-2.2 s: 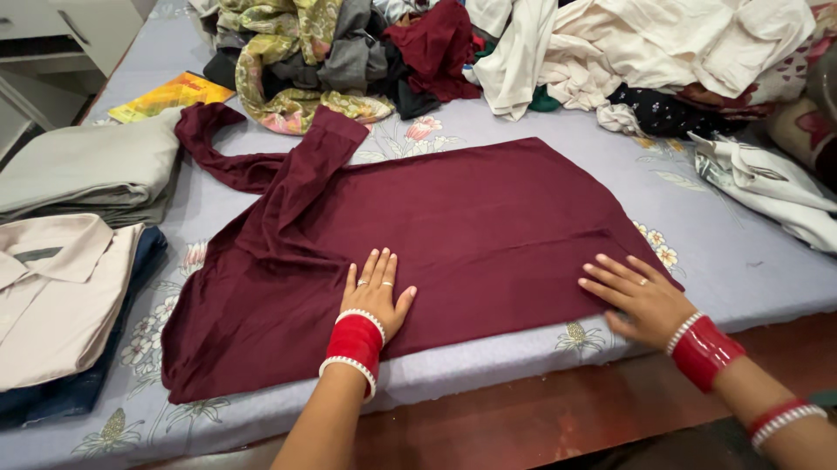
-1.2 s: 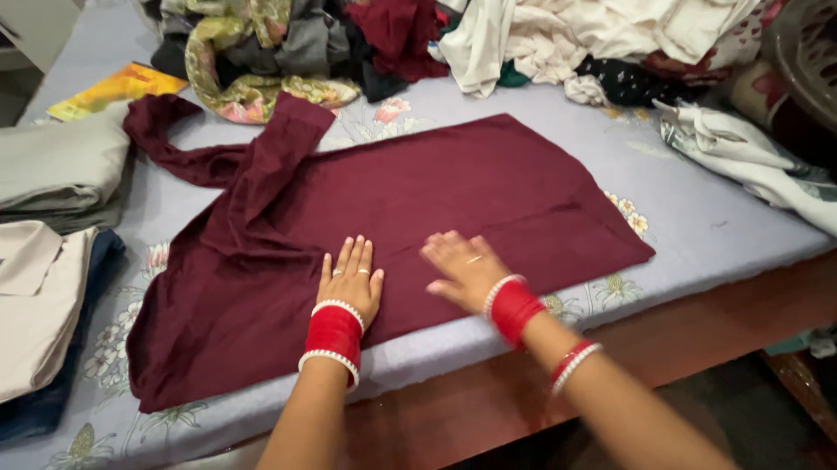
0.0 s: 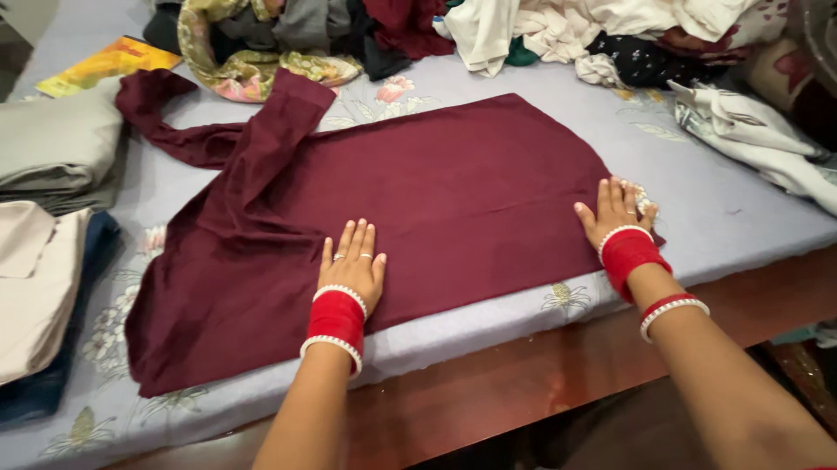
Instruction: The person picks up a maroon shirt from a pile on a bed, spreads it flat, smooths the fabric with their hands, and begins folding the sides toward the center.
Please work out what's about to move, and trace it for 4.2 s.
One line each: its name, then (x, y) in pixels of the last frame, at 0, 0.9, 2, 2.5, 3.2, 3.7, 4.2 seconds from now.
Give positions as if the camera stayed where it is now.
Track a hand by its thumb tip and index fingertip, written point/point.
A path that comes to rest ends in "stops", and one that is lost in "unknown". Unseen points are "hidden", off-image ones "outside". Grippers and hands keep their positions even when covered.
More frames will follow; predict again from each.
left hand: (381, 255)/(368, 225) (208, 300)/(170, 269) (347, 263)/(346, 234) (359, 267)/(341, 230) stops
right hand: (565, 205)/(595, 175) (372, 257)/(372, 217) (364, 269)/(360, 220) (391, 293)/(385, 248) (410, 291)/(407, 241) (560, 222)/(568, 187) (520, 236)/(536, 193)

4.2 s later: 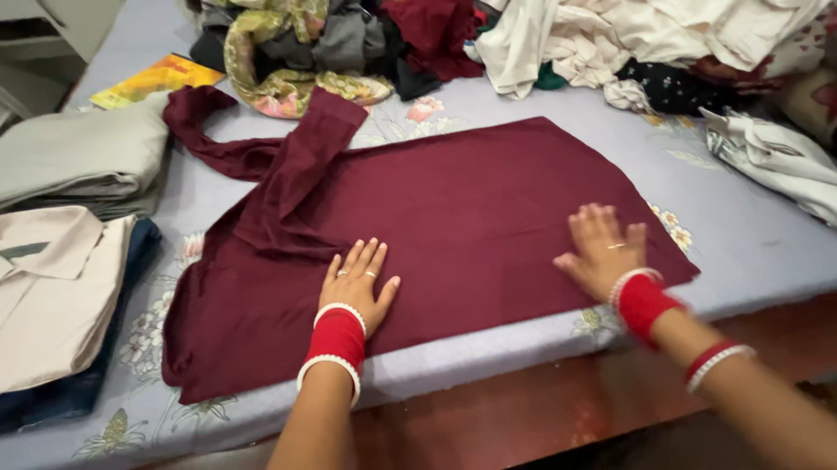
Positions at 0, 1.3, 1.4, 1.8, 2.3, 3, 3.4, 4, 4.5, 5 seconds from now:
maroon long-sleeved shirt: (411, 243) (411, 243) (411, 243) (411, 243) (386, 221) (400, 240) (421, 239) stops
left hand: (395, 277)/(380, 240) (292, 302)/(247, 267) (285, 299)/(239, 266) (276, 291)/(231, 266) (268, 290)/(227, 264) (274, 294)/(223, 266) (274, 299)/(241, 283) (260, 312)/(254, 305) (230, 361)/(247, 318) (394, 280)/(396, 249)
right hand: (559, 258)/(576, 214) (388, 309)/(393, 256) (371, 306)/(372, 256) (347, 196)/(363, 182) (277, 132)/(279, 133) (538, 131)/(531, 110) (515, 209)/(522, 190) (619, 174)/(614, 163) (640, 231)/(636, 219) (424, 296)/(419, 250)

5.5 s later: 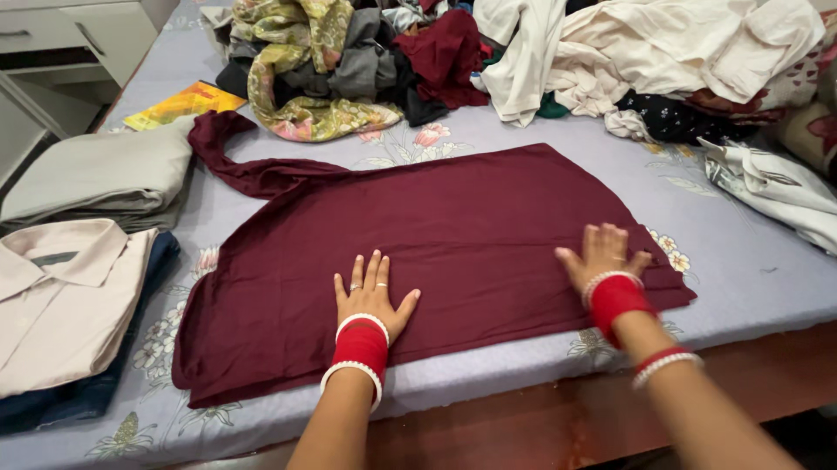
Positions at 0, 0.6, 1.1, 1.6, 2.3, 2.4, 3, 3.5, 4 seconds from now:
left hand: (415, 292)/(383, 256) (305, 336)/(293, 299) (410, 281)/(393, 253) (401, 279)/(379, 249) (403, 280)/(381, 249) (403, 280)/(381, 250) (403, 280)/(381, 251) (405, 286)/(384, 254) (317, 381)/(329, 329)
right hand: (559, 254)/(579, 225) (398, 300)/(403, 261) (423, 302)/(421, 262) (546, 258)/(576, 226) (616, 293)/(609, 250) (595, 290)/(589, 262) (550, 304)/(547, 306) (534, 275)/(545, 239) (596, 307)/(559, 274)

